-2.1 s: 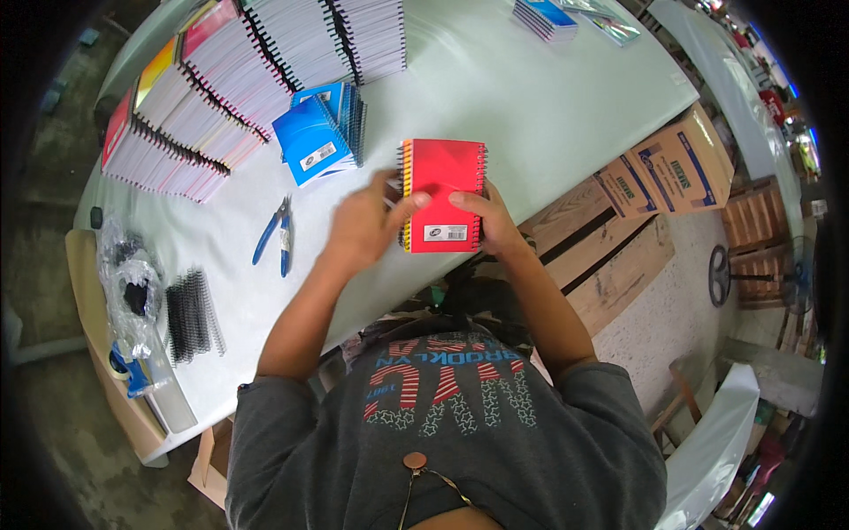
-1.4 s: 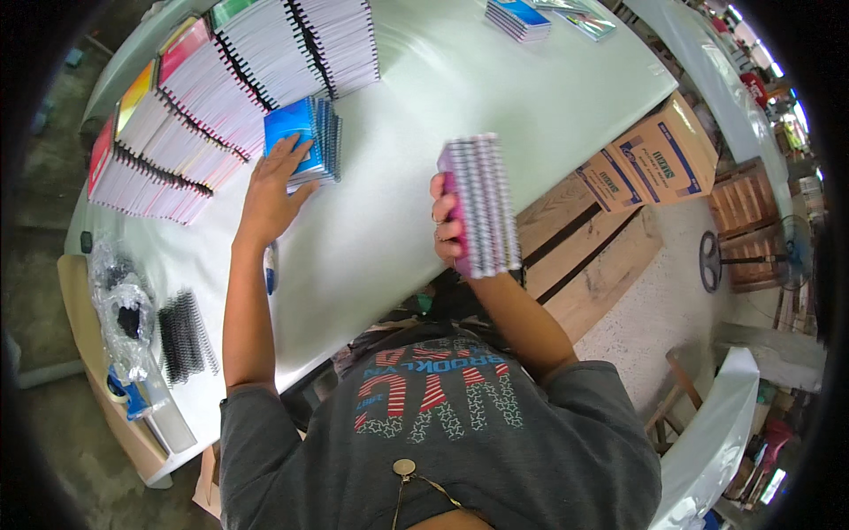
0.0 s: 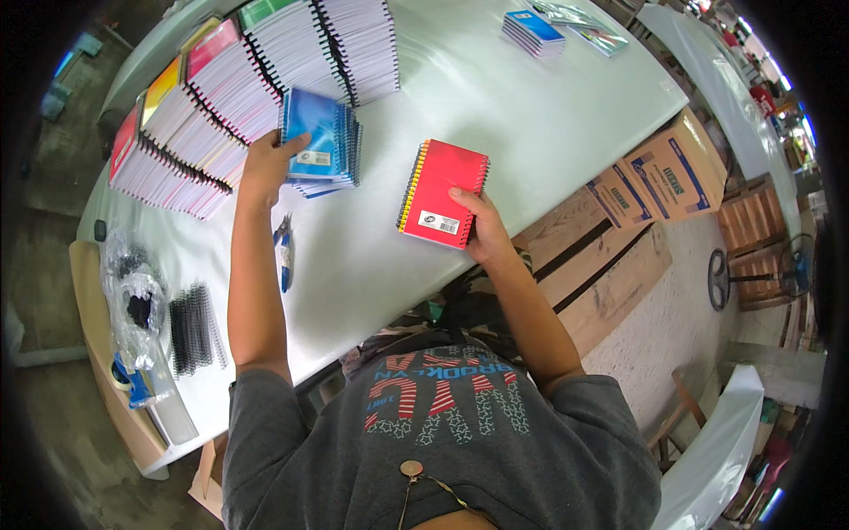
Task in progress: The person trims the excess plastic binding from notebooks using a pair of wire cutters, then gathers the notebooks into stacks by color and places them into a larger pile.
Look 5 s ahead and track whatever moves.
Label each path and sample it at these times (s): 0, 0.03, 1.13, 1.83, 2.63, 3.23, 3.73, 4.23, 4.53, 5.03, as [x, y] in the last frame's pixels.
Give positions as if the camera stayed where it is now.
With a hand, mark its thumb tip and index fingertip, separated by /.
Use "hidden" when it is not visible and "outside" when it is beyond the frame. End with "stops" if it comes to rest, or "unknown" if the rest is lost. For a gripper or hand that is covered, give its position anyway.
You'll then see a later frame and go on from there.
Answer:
stack of assorted spiral notebooks: [443, 193] [444, 194] [447, 183] [457, 161] [543, 13] [529, 22] [545, 18] stops
blue spiral notebooks: [313, 134] [321, 129] [447, 212] [454, 174] [545, 5] [532, 14] hidden hidden hidden hidden
stack of assorted spiral notebooks: hidden hidden [322, 141] [322, 141] [322, 141] [322, 141] [322, 141] [327, 143] [326, 143] [422, 165]
left hand: [309, 140]/[296, 134] [317, 137]/[310, 133] [459, 222]/[418, 158] [455, 212]/[443, 155] [477, 146]/[474, 132] [472, 144]/[470, 131] [466, 127]/[467, 110] [315, 157]/[293, 156] [318, 157]/[283, 140] [355, 137]/[386, 101]
right hand: [456, 186]/[447, 176] [457, 187]/[450, 176] [445, 216]/[472, 151] [474, 200]/[484, 149] [551, 8]/[549, 15] [541, 16]/[544, 22] [501, 56]/[497, 55] [359, 165]/[363, 147] [354, 178]/[358, 148] [434, 153]/[406, 149]

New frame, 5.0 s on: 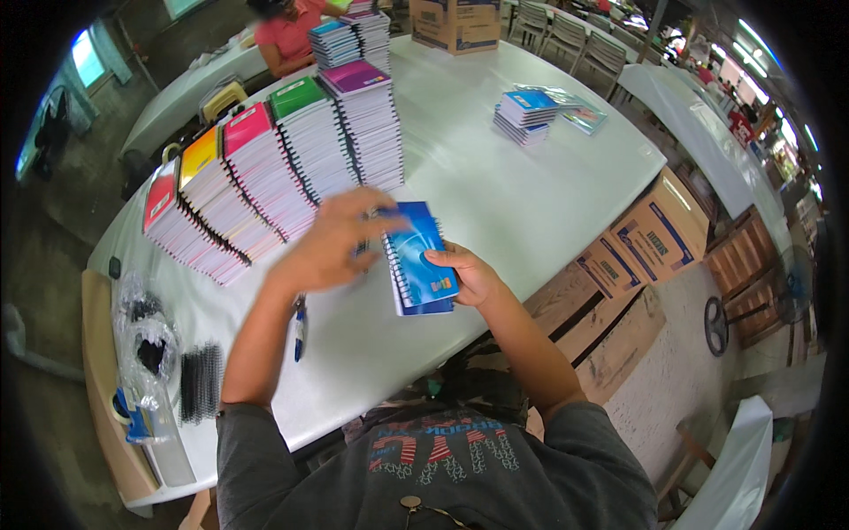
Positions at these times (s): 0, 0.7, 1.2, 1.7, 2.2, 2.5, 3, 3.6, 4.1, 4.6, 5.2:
stack of assorted spiral notebooks: [419, 257] [419, 273] [412, 284] [400, 301] [403, 292] [409, 292] [402, 328] [397, 302] [403, 330] [397, 297] [405, 279]
green spiral notebooks: [297, 97] [290, 91] [414, 276] [400, 293] [403, 285] [406, 284] [365, 297] [373, 265] hidden hidden hidden
pink spiral notebooks: [247, 129] [247, 129] [247, 129] [247, 129] [245, 119] [252, 117] [405, 331] [397, 302] [439, 371] hidden hidden
yellow spiral notebooks: [199, 155] [199, 155] [199, 155] [199, 155] [199, 155] [199, 155] [199, 155] [210, 142] [400, 325] [399, 311] [410, 276]
left hand: [364, 232]/[390, 202] [283, 90]/[282, 80] [392, 312]/[411, 301] [277, 165]/[271, 134] [252, 132]/[249, 122] [245, 123]/[239, 114] [346, 254]/[357, 242] [191, 166]/[193, 160] [348, 303]/[366, 267] [403, 321]/[377, 283] [291, 244]/[273, 221]
right hand: [429, 246]/[406, 242] [447, 251]/[420, 251] [443, 248]/[407, 254] [406, 289]/[393, 279] [420, 278]/[404, 261] [424, 277]/[405, 263] [419, 297]/[395, 299] [413, 291]/[398, 279] [419, 297]/[389, 291] [396, 322]/[414, 276] [418, 288]/[405, 269]

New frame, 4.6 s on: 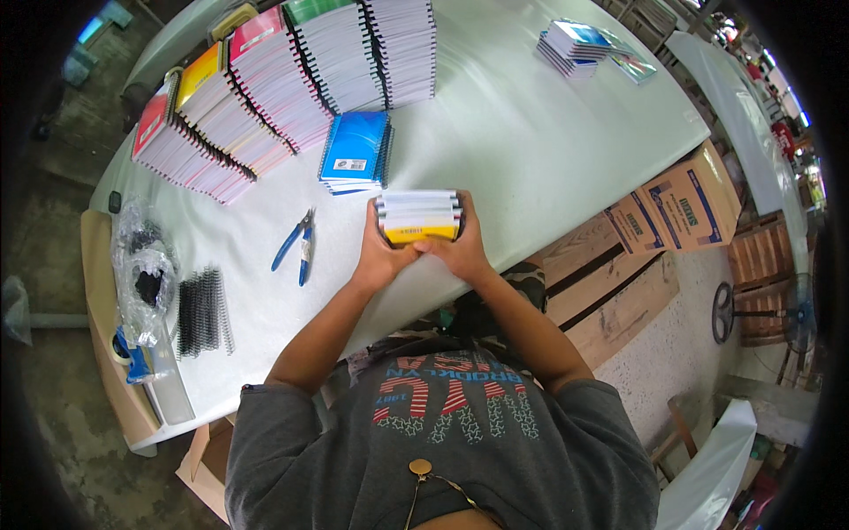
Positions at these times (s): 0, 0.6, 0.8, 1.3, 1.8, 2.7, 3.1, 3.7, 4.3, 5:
stack of assorted spiral notebooks: [419, 217] [433, 197] [424, 201] [402, 223] [398, 222] [411, 218] [443, 222] [481, 199] [444, 241] [504, 191]
yellow spiral notebooks: [419, 233] [434, 195] [425, 200] [401, 222] [394, 205] hidden hidden hidden hidden hidden
red spiral notebook: [154, 115] [154, 115] [145, 116] [294, 216] [399, 241] [411, 238] [441, 224] [488, 200] hidden hidden
red spiral notebook: hidden hidden hidden [151, 121] [151, 121] [151, 121] [151, 121] [156, 108] [462, 242] [513, 192]
purple spiral notebook: outside outside outside outside outside outside outside outside outside [499, 112]
left hand: [423, 245]/[397, 200] [300, 154]/[282, 128] [167, 131]/[148, 115] [266, 171]/[262, 164] [389, 249]/[375, 186] [414, 247]/[407, 222] [433, 244]/[422, 207] [151, 139]/[143, 124] [405, 170]/[441, 168] [461, 149]/[485, 125]
right hand: [415, 245]/[440, 195] [444, 209]/[431, 186] [441, 205]/[425, 188] [422, 207]/[399, 205] [410, 249]/[416, 189] [410, 243]/[426, 201] [449, 233]/[441, 200] [502, 200]/[482, 187] [485, 207]/[444, 209] [544, 180]/[500, 167]

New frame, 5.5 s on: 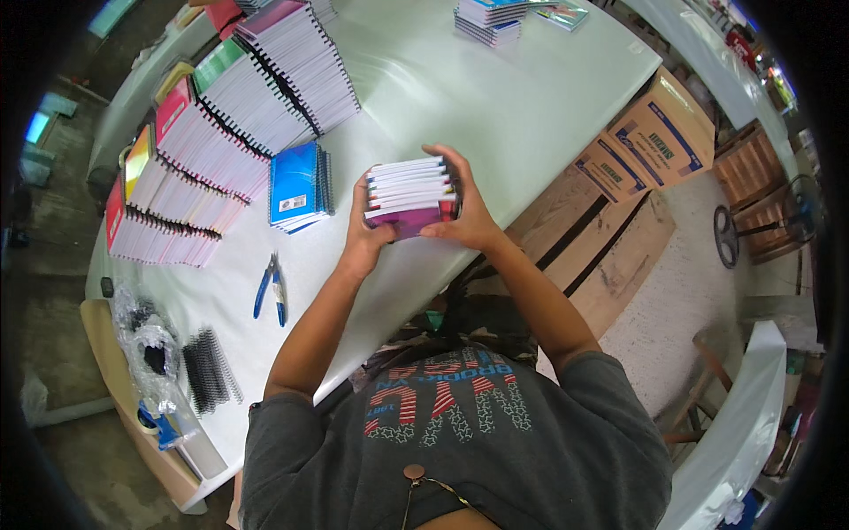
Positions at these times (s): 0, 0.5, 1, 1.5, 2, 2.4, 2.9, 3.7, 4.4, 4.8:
stack of assorted spiral notebooks: [410, 197] [416, 194] [432, 136] [507, 42] outside outside outside stops
stack of assorted spiral notebooks: [295, 184] [295, 184] [295, 184] [295, 184] [295, 184] [295, 184] [295, 184] [297, 181] [282, 174] [406, 207]
left hand: [395, 229]/[381, 171] [413, 234]/[412, 198] [398, 161]/[405, 130] [462, 135]/[445, 91] [469, 157]/[459, 135] [468, 159]/[459, 136] [470, 160]/[462, 136] [288, 193]/[274, 163] [250, 207]/[261, 201] [278, 152]/[250, 127]
right hand: [415, 233]/[429, 155] [418, 237]/[431, 168] [494, 145]/[452, 157] [535, 61]/[529, 69] outside outside [524, 1]/[529, 16] [429, 201]/[426, 185] [375, 222]/[364, 208] [410, 200]/[398, 191]

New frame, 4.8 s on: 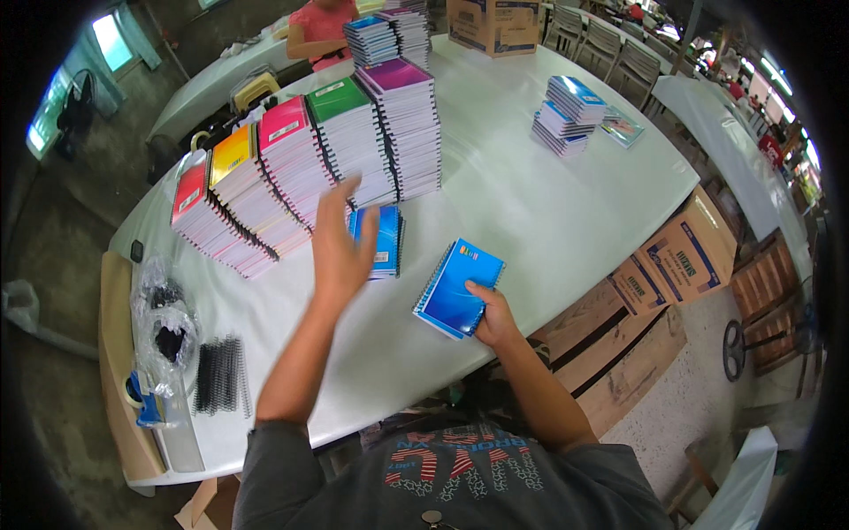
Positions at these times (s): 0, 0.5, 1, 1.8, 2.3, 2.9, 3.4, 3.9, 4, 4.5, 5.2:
stack of assorted spiral notebooks: [459, 289] [453, 299] [448, 299] [449, 378] [422, 310] [436, 326] [440, 297] [454, 303] [444, 295] [437, 300] [430, 314]
green spiral notebooks: [337, 99] [332, 93] [342, 102] [411, 374] [415, 312] [437, 338] [440, 297] [460, 297] [474, 290] hidden hidden
pink spiral notebooks: [283, 122] [283, 122] [283, 122] [283, 122] [283, 122] [283, 122] [280, 119] [421, 274] [436, 289] [436, 314] [431, 314]
left hand: [374, 210]/[356, 178] [342, 113]/[332, 113] [286, 113]/[298, 124] [382, 312]/[391, 321] [393, 304]/[395, 293] [441, 345]/[433, 320] [296, 144]/[282, 118] [397, 288]/[376, 283] [409, 310]/[369, 289] [430, 311]/[419, 282] [241, 174]/[227, 153]
right hand: [467, 283]/[456, 272] [463, 293]/[450, 285] [464, 283]/[444, 280] [435, 342]/[406, 348] [432, 323]/[434, 290] [438, 336]/[440, 297] [447, 304]/[439, 288] [452, 300]/[448, 277] [447, 302]/[449, 275] [429, 320]/[441, 284] [432, 308]/[427, 293]

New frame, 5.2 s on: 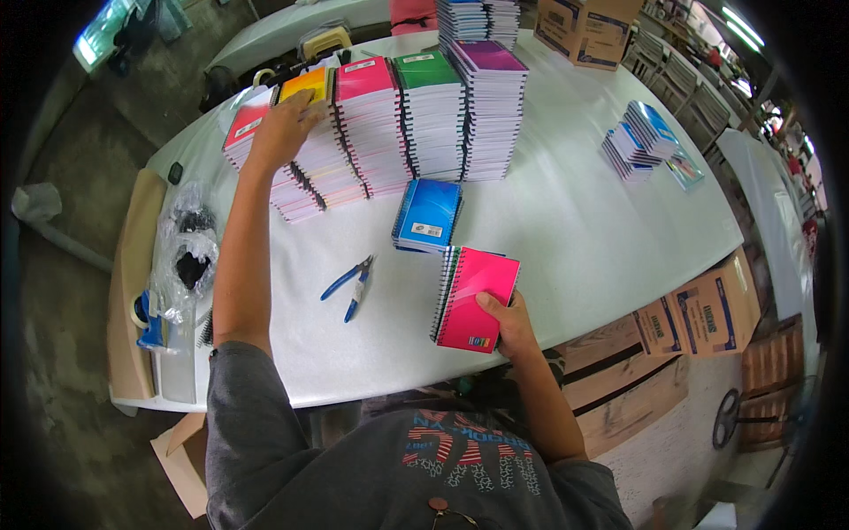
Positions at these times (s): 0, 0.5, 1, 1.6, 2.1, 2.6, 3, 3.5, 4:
stack of assorted spiral notebooks: [475, 299] [466, 299] [475, 292] [466, 297] [477, 296] [494, 291] [475, 284] [449, 341] [476, 291]
yellow spiral notebooks: [304, 87] [309, 84] [474, 236] [463, 314] [476, 306] [497, 292] [476, 284] [448, 358] hidden
red spiral notebook: [245, 126] [245, 126] [245, 126] [245, 126] [245, 126] [257, 116] [287, 107] [482, 315] [470, 307]
left hand: [319, 113]/[308, 90] [310, 90]/[303, 89] [424, 266]/[435, 242] [462, 321]/[451, 278] [467, 320]/[457, 280] [258, 138]/[251, 117] [241, 126]/[242, 116] [441, 262]/[440, 250] [456, 304]/[452, 257]
right hand: [481, 294]/[478, 278] [478, 289]/[467, 280] [525, 262]/[484, 257] [460, 321]/[480, 276] [475, 313]/[481, 278] [502, 295]/[493, 274] [490, 279]/[478, 269] [511, 272]/[457, 280] [479, 319]/[488, 268]

